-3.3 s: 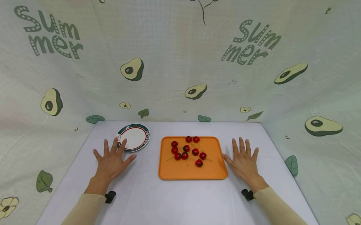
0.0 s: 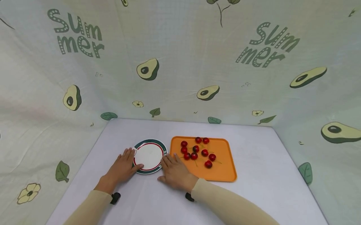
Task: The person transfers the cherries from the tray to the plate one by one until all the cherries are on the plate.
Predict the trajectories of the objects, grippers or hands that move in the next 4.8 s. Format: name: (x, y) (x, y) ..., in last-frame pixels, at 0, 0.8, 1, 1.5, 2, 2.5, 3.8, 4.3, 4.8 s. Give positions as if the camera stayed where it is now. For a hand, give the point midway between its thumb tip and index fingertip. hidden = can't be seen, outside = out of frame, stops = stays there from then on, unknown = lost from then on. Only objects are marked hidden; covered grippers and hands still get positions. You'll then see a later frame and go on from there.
left hand: (137, 160) (134, 149) (135, 149) (136, 151) (135, 151) stops

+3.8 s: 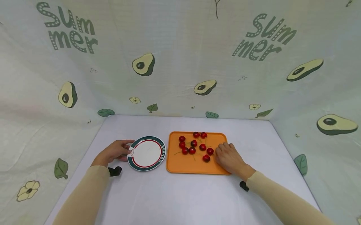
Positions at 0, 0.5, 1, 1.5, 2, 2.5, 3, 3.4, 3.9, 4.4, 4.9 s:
red cherry with stem: (210, 151) (210, 151) (211, 149) (193, 139) (163, 140) (143, 145) (137, 151) stops
right hand: (220, 157) (220, 158) (222, 154) (204, 144) (172, 143) (151, 147) (143, 152) (142, 154) (142, 153) (144, 150) (166, 146)

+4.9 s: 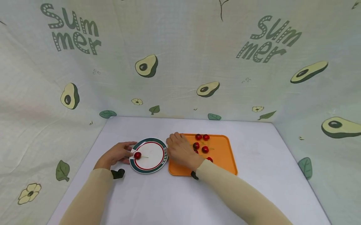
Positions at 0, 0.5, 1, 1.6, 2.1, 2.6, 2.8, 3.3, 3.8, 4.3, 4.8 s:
red cherry with stem: (205, 149) (205, 149) (205, 149) (205, 149) (205, 149) (205, 149) (205, 150) (204, 145) (190, 139) (161, 137) (143, 143)
right hand: (169, 148) (204, 146) (220, 148) (216, 149) (215, 149) (216, 150) (216, 150) (216, 148) (202, 142) (171, 138) (152, 144)

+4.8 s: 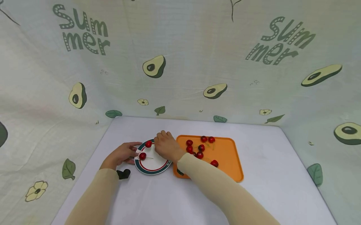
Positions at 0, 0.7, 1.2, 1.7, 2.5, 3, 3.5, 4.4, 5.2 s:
red cherry with stem: (212, 139) (212, 139) (212, 139) (212, 139) (212, 139) (212, 139) (212, 139) (212, 142) (206, 134)
right hand: (157, 145) (154, 148) (154, 149) (167, 146) (219, 144) (224, 144) (223, 143) (223, 143) (219, 136)

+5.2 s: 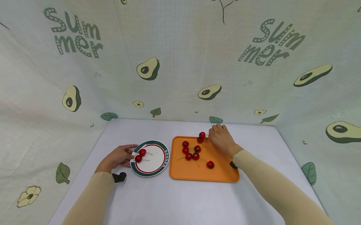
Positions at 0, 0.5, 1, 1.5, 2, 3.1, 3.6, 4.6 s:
red cherry with stem: (202, 135) (183, 134) (157, 139) (148, 144) stops
right hand: (214, 137) (194, 135) (167, 139) (157, 144) (155, 147) (180, 138) (210, 140) (208, 146)

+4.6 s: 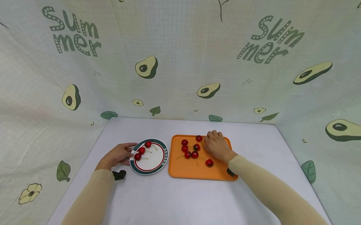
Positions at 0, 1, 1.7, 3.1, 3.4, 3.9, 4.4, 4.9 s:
dark red cherry with stem: (197, 147) (197, 147) (199, 149) (182, 138) (166, 144) (148, 157) (143, 162) (140, 162)
red cherry with stem: (199, 138) (199, 140) (204, 143) hidden (201, 146) stops
right hand: (207, 145) (211, 144) (217, 144) (196, 140) (180, 144) (160, 155) (154, 159) (151, 160)

